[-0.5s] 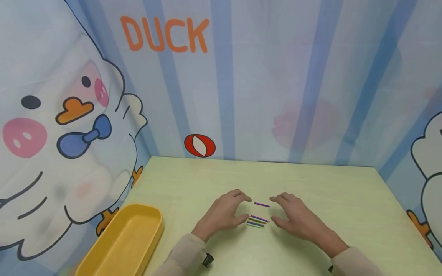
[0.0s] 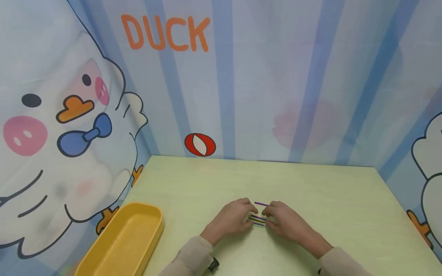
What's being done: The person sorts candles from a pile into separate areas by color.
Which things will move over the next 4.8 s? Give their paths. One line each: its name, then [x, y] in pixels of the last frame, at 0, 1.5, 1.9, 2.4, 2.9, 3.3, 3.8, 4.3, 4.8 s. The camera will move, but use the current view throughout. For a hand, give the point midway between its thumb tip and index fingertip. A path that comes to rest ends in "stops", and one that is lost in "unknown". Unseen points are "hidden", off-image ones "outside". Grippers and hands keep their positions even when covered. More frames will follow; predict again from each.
purple candle: [259, 217] [261, 219] [271, 210] [291, 213] [302, 224] [310, 231] stops
left hand: [251, 211] [253, 210] [261, 202] [281, 204] [292, 213] [296, 218] stops
right hand: [261, 212] [262, 213] [269, 206] [289, 211] [299, 220] [304, 226] stops

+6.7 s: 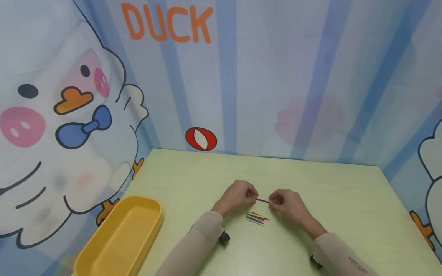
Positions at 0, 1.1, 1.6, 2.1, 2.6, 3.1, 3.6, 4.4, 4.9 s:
purple candle: [262, 200] [262, 202] [265, 201] [292, 206] [314, 225] [320, 237] [319, 238] [314, 235] hidden
left hand: [253, 193] [253, 196] [255, 193] [281, 198] [300, 213] [306, 222] [305, 223] [301, 219] [283, 208]
right hand: [266, 197] [264, 200] [267, 199] [293, 205] [313, 222] [320, 233] [318, 235] [314, 231] [294, 218]

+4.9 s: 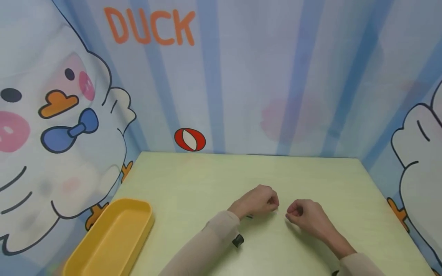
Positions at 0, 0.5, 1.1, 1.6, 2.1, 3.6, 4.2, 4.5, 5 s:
purple candle: [245, 213] [245, 213] [245, 213] [245, 213] [245, 213] [278, 211] [310, 220] [308, 223] [304, 226]
left hand: [272, 201] [246, 197] [234, 203] [233, 204] [235, 205] [266, 202] [294, 207] [293, 209] [289, 212]
right hand: [282, 209] [259, 205] [248, 211] [249, 211] [249, 212] [281, 210] [310, 218] [310, 222] [305, 224]

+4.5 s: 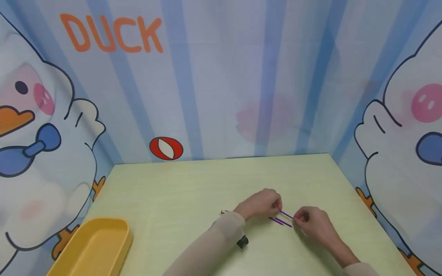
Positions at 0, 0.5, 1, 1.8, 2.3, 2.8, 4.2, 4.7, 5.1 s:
green candle: [228, 217] [228, 217] [228, 217] [228, 217] [228, 217] [228, 217] [221, 210] [192, 218] [181, 231]
left hand: [273, 204] [270, 208] [269, 208] [266, 205] [242, 195] [221, 201] [211, 203] [185, 212] [172, 224]
right hand: [289, 214] [285, 216] [284, 217] [281, 214] [257, 204] [234, 205] [224, 204] [198, 211] [186, 219]

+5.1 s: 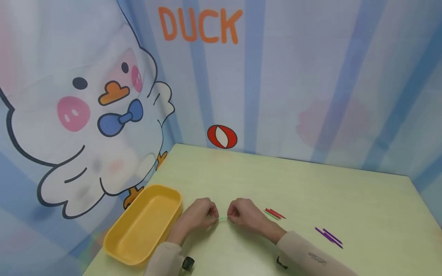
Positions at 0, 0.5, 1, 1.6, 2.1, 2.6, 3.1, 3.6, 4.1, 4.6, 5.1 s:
green candle: [272, 224] [272, 224] [272, 224] [272, 224] [272, 224] [272, 224] [272, 224] [274, 229] [273, 229] [273, 229] [260, 222]
left hand: [216, 211] [214, 220] [215, 221] [231, 211] [259, 217] [259, 222] [259, 223] [259, 218] [259, 216] [260, 213] [250, 210]
right hand: [229, 210] [227, 214] [227, 215] [236, 211] [271, 216] [278, 229] [277, 230] [277, 228] [275, 225] [276, 225] [266, 216]

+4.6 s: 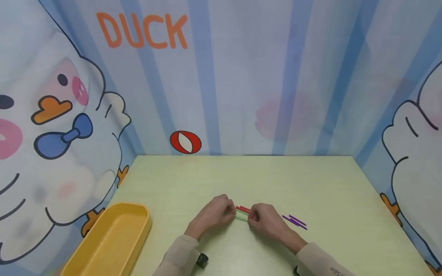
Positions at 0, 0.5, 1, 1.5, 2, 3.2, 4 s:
green candle: [242, 219] [230, 213] [212, 227] [204, 237] [203, 239] [197, 236] hidden
left hand: [232, 207] [221, 206] [205, 221] [195, 231] [194, 233] [188, 234] [235, 208]
right hand: [248, 215] [236, 208] [221, 217] [211, 223] [211, 226] [208, 225] [248, 211]

